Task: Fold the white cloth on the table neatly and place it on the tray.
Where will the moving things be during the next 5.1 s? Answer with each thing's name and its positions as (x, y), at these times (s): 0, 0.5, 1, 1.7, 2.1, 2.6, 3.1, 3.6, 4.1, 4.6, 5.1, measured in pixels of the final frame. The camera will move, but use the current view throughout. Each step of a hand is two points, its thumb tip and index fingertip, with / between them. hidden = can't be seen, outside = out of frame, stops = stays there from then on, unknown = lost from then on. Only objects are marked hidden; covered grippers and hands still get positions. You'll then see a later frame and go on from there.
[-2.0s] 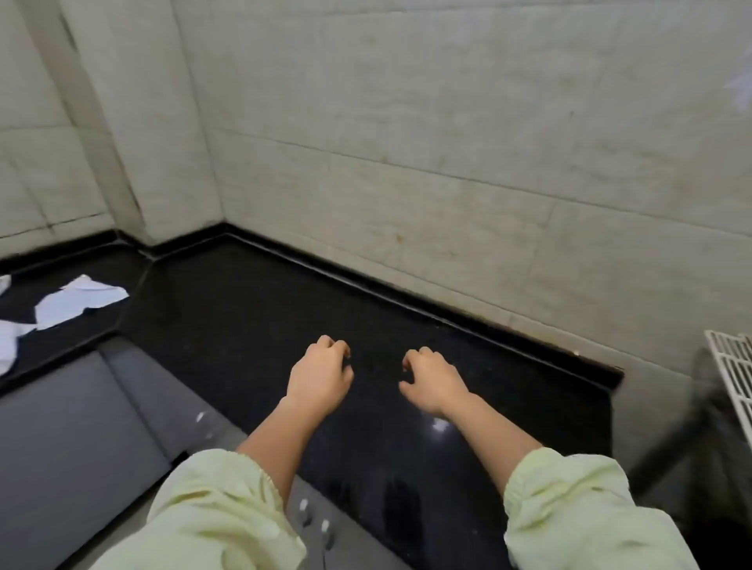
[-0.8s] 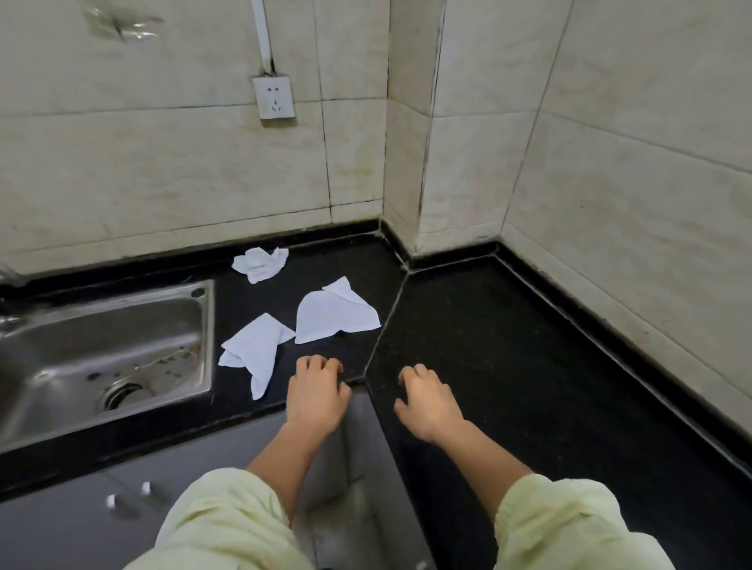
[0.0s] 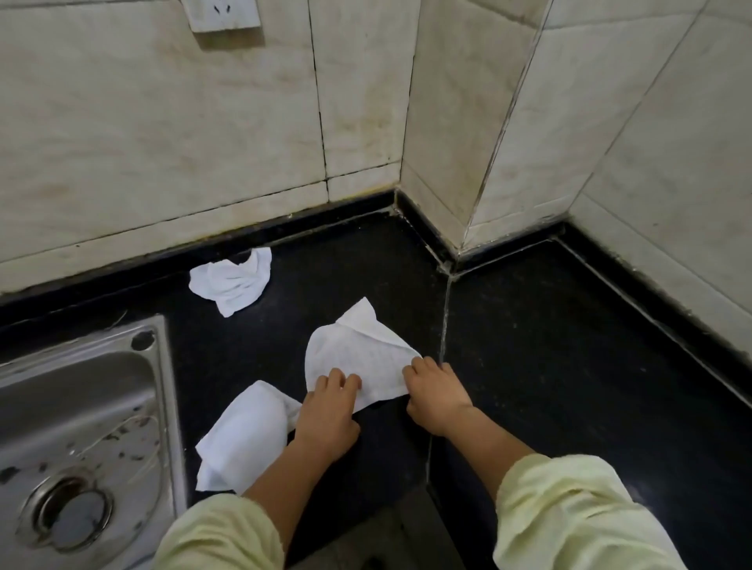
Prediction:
white cloth: (358, 356) (355, 350) (453, 381) (668, 399) (679, 506) (618, 557) (604, 534) (602, 533) (602, 530) (597, 531) (603, 533)
left hand: (352, 413)/(360, 378) (375, 404)/(359, 377) (400, 372)/(406, 376) (602, 348)/(615, 335) (605, 478)/(596, 475) (561, 507)/(552, 510) (537, 462)/(530, 477) (537, 458)/(519, 457) (540, 528)/(533, 491) (530, 531)/(530, 495) (529, 531)/(527, 493)
right hand: (413, 391)/(408, 369) (408, 364)/(415, 366) (511, 370)/(521, 384) outside outside outside (702, 549)/(700, 555) (703, 543)/(710, 555) outside outside (693, 569)/outside

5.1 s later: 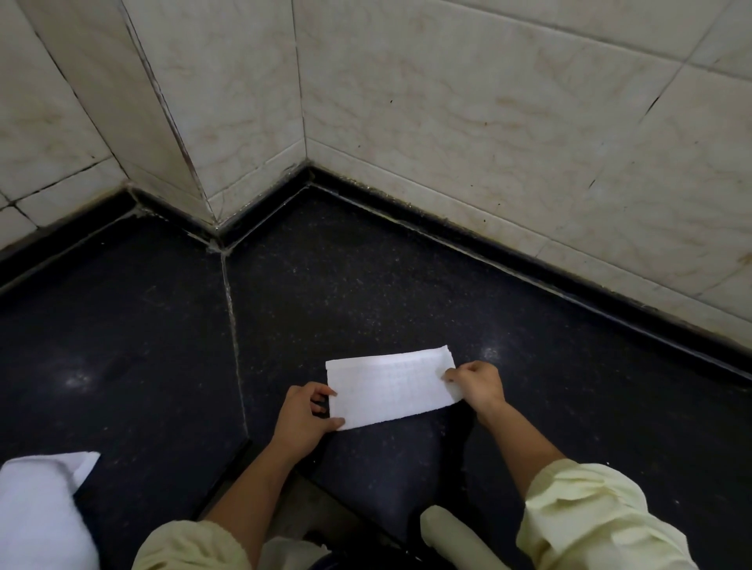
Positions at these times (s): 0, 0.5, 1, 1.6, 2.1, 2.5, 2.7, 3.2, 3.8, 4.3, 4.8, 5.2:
white cloth: (391, 388) (365, 388) (355, 385) (360, 392) (366, 395) (392, 390) (426, 380) (583, 408) outside outside hidden hidden
left hand: (343, 420)/(335, 395) (341, 408)/(334, 391) (333, 414)/(330, 390) (307, 390)/(317, 388) (344, 391)/(342, 398) (372, 390)/(371, 376) (404, 379)/(403, 360) (556, 398)/(559, 367) outside outside unknown
right hand: (445, 374)/(452, 377) (385, 373)/(394, 367) (341, 392)/(348, 388) (398, 367)/(388, 371) (388, 395)/(390, 392) (414, 389)/(406, 381) (451, 385)/(438, 375) (614, 427)/(600, 406) outside outside unknown

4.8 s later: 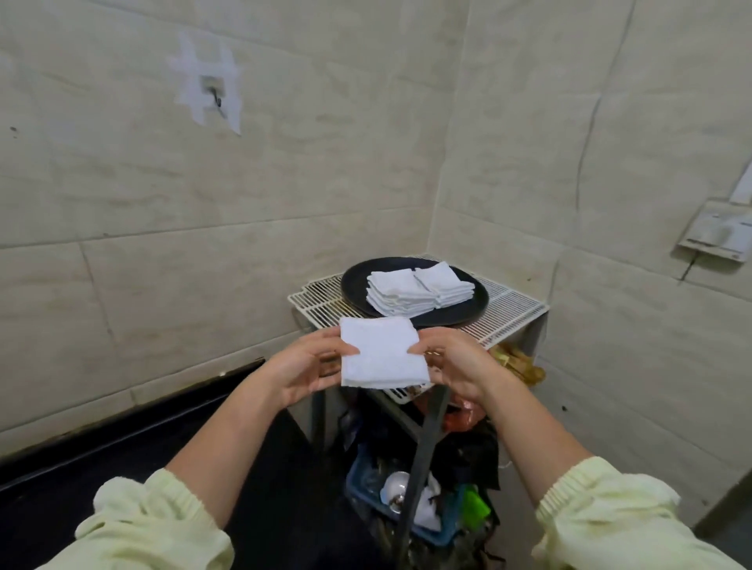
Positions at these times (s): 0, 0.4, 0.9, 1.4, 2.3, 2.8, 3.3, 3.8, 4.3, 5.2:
white cloth: (383, 353) (416, 276) (421, 251) (409, 274) (416, 273) hidden hidden hidden hidden hidden
left hand: (358, 356)/(363, 331) (392, 277)/(397, 265) (403, 258)/(397, 241) (395, 285)/(381, 273) (285, 336)/(273, 334) outside unknown
right hand: (409, 354)/(400, 338) (435, 281)/(433, 271) (425, 252)/(426, 249) (420, 272)/(419, 273) (317, 313)/(310, 306) outside unknown

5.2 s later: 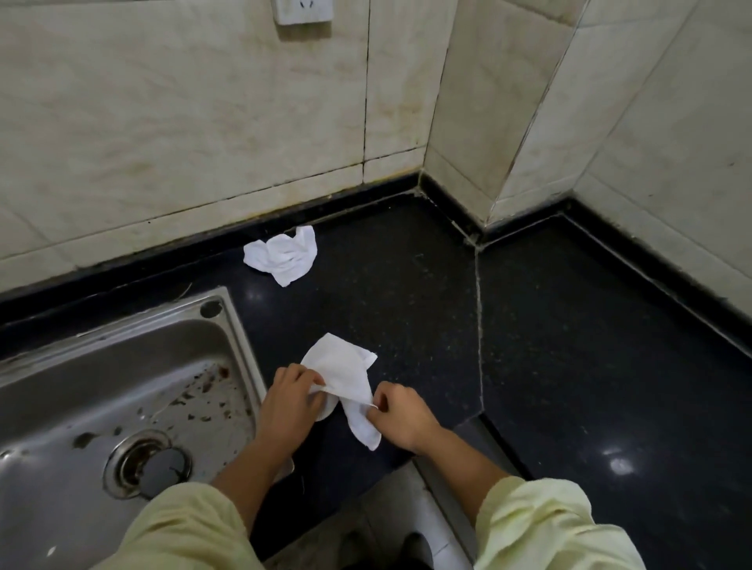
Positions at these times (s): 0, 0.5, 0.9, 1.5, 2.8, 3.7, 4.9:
white cloth: (343, 378) (406, 351) (522, 291) (576, 307) (524, 357) (524, 354) (498, 343)
left hand: (320, 389)/(320, 379) (379, 311)/(377, 314) (483, 240)/(482, 245) (537, 298)/(520, 296) (482, 319)/(475, 325) (487, 359)/(485, 333) (484, 361)/(480, 332)
right hand: (371, 409)/(380, 412) (455, 316)/(456, 318) (585, 267)/(582, 267) (647, 324)/(644, 319) (579, 340)/(582, 346) (585, 368)/(595, 362) (498, 337)/(506, 333)

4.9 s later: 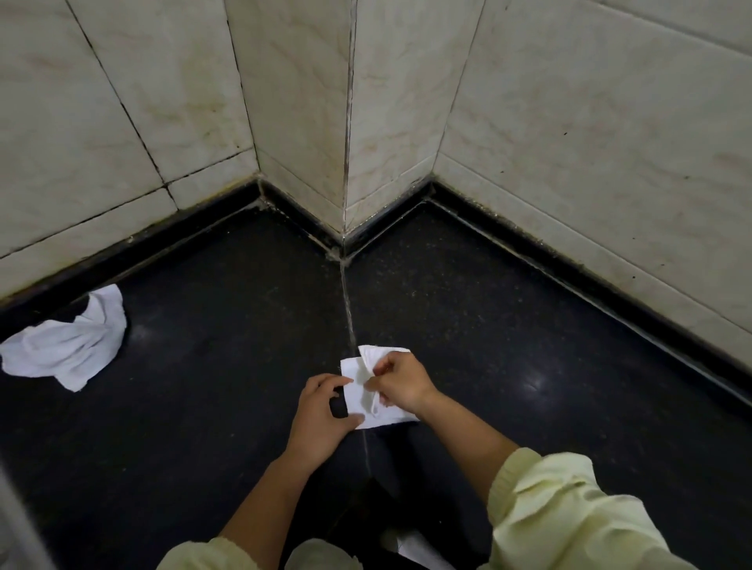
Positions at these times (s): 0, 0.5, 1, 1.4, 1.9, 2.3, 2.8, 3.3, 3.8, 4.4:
white cloth: (376, 388) (371, 386) (377, 394) (378, 396) (411, 391) (535, 423) outside hidden hidden hidden
left hand: (362, 417)/(354, 380) (352, 414)/(348, 383) (351, 390)/(339, 385) (360, 401)/(356, 400) (389, 396)/(389, 388) (491, 414)/(491, 401) outside outside unknown
right hand: (371, 385)/(377, 382) (354, 391)/(352, 394) (423, 380)/(418, 380) (404, 393)/(406, 390) (433, 387)/(421, 377) (553, 424)/(530, 408) outside outside unknown

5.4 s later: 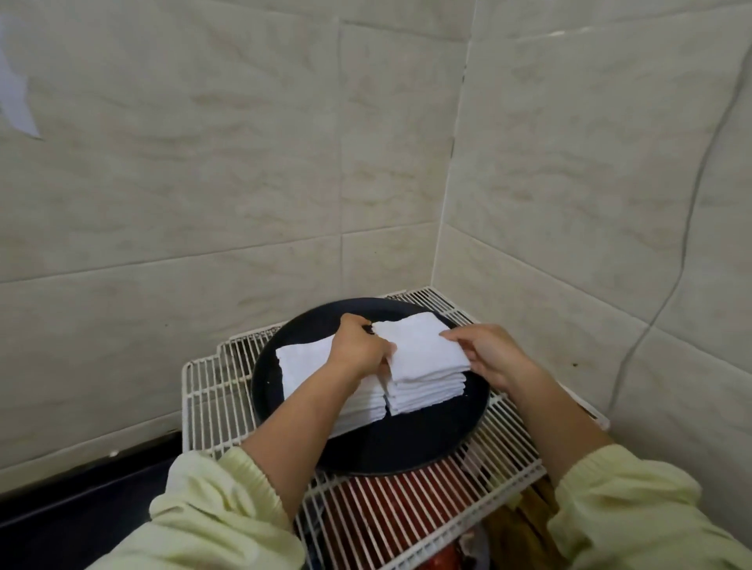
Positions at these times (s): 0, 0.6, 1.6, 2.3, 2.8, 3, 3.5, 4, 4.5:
white cloth: (421, 347) (420, 354) (334, 435) hidden hidden hidden hidden hidden hidden
left hand: (393, 347)/(371, 326) (384, 357)/(373, 317) outside unknown
right hand: (442, 338)/(447, 339) (431, 351)/(441, 353) outside unknown

